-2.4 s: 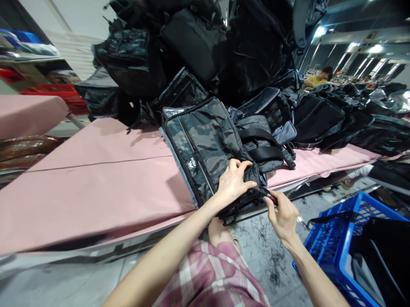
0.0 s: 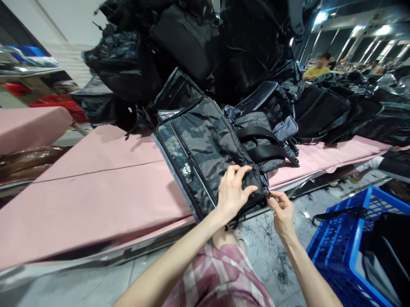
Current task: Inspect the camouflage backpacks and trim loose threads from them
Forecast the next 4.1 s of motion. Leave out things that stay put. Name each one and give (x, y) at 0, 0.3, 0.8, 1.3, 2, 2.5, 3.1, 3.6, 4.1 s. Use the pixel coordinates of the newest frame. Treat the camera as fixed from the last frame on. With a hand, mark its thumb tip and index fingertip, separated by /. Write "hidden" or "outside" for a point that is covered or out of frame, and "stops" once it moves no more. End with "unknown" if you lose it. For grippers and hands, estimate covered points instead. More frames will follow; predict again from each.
camouflage backpack with black base: (210, 158) (212, 164) (216, 169) (199, 176) (185, 183) (186, 183) (184, 183) (182, 183) (210, 182)
small thread snips: (270, 196) (277, 201) (266, 208) (207, 228) hidden hidden hidden hidden (243, 200)
left hand: (254, 186)/(251, 171) (265, 199)/(263, 192) (248, 214)/(253, 208) (160, 258)/(165, 261) (151, 267)/(158, 272) (153, 267)/(160, 271) (151, 270)/(159, 275) (153, 268)/(163, 277) (176, 250)/(181, 243)
right hand: (269, 198)/(268, 194) (275, 203)/(274, 199) (260, 210)/(260, 203) (204, 233)/(205, 221) (173, 260)/(171, 254) (175, 258)/(172, 254) (174, 262)/(171, 256) (182, 260)/(183, 254) (232, 201)/(241, 188)

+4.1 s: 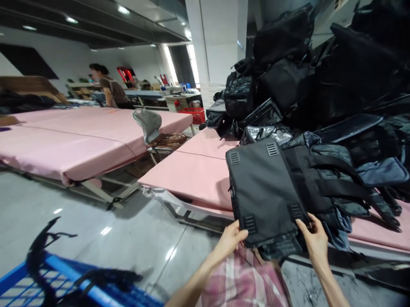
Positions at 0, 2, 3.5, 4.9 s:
camouflage backpack with black base: (282, 192) (246, 199) (261, 218) (268, 218)
small thread snips: (309, 225) (318, 248) hidden (316, 247)
left hand: (250, 230)/(249, 228) (186, 226)/(187, 215) (220, 203)/(220, 215) (298, 237)/(295, 245)
right hand: (299, 220)/(308, 213) (312, 243)/(306, 241) (320, 240)/(307, 228) (318, 255)/(315, 251)

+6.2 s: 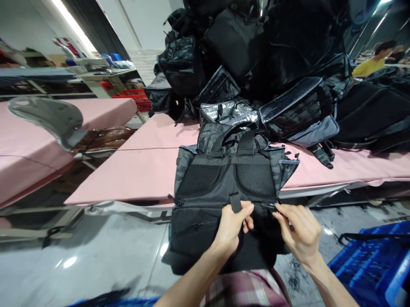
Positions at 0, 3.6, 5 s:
small thread snips: (273, 207) (303, 210) (296, 208)
right hand: (279, 215)/(276, 209) (303, 218)/(302, 213) (288, 208)/(287, 205)

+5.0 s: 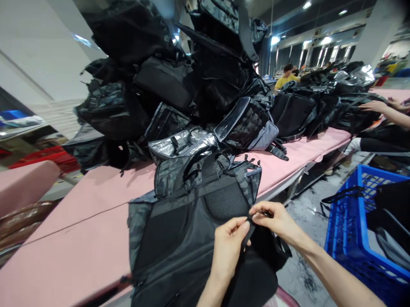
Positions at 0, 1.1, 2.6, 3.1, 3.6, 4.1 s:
small thread snips: (263, 214) (265, 218) (263, 223) (261, 226) (269, 225) (271, 240)
left hand: (253, 222)/(253, 221) (251, 218)/(249, 225) (250, 223)/(250, 229) (250, 224)/(250, 231) (249, 233)/(251, 242) (254, 251)/(255, 251)
right hand: (256, 218)/(256, 215) (269, 220)/(267, 217) (270, 225)/(266, 222) (268, 226)/(266, 224) (263, 234)/(260, 224) (266, 244)/(262, 232)

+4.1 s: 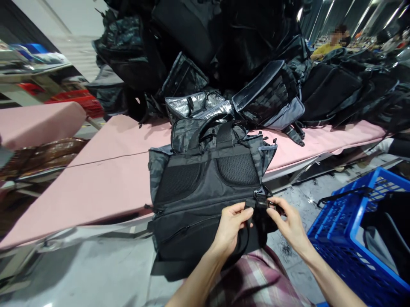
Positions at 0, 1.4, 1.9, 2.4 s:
camouflage backpack with black base: (208, 198) (216, 191) hidden hidden
small thread snips: (272, 206) (263, 196) (282, 124) (287, 194)
left hand: (257, 210)/(257, 211) (179, 228)/(182, 230) unknown
right hand: (267, 208)/(265, 198) (261, 199)/(263, 199) (277, 127)/(289, 92) (278, 192)/(278, 200)

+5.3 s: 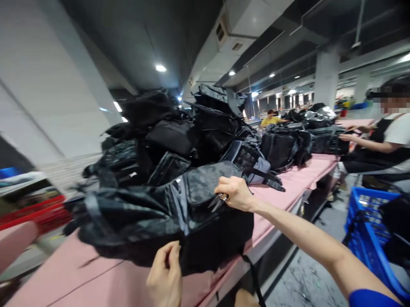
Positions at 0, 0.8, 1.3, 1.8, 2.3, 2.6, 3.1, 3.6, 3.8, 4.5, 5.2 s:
camouflage backpack with black base: (170, 217) (175, 247) (174, 251) (171, 253) stops
small thread snips: (220, 200) (259, 212) (246, 208) (245, 207) (239, 208) (230, 212) (227, 215) (226, 219) (221, 222) (224, 219) (224, 220)
right hand: (222, 192)/(215, 195) (254, 219)/(253, 211) (247, 208)/(247, 206) (246, 207)/(247, 206) (242, 208)/(243, 207) (232, 213)/(232, 212) (231, 213)/(230, 214) (230, 217)/(228, 215) (226, 220)/(225, 219) (227, 219)/(226, 217) (229, 217)/(228, 217)

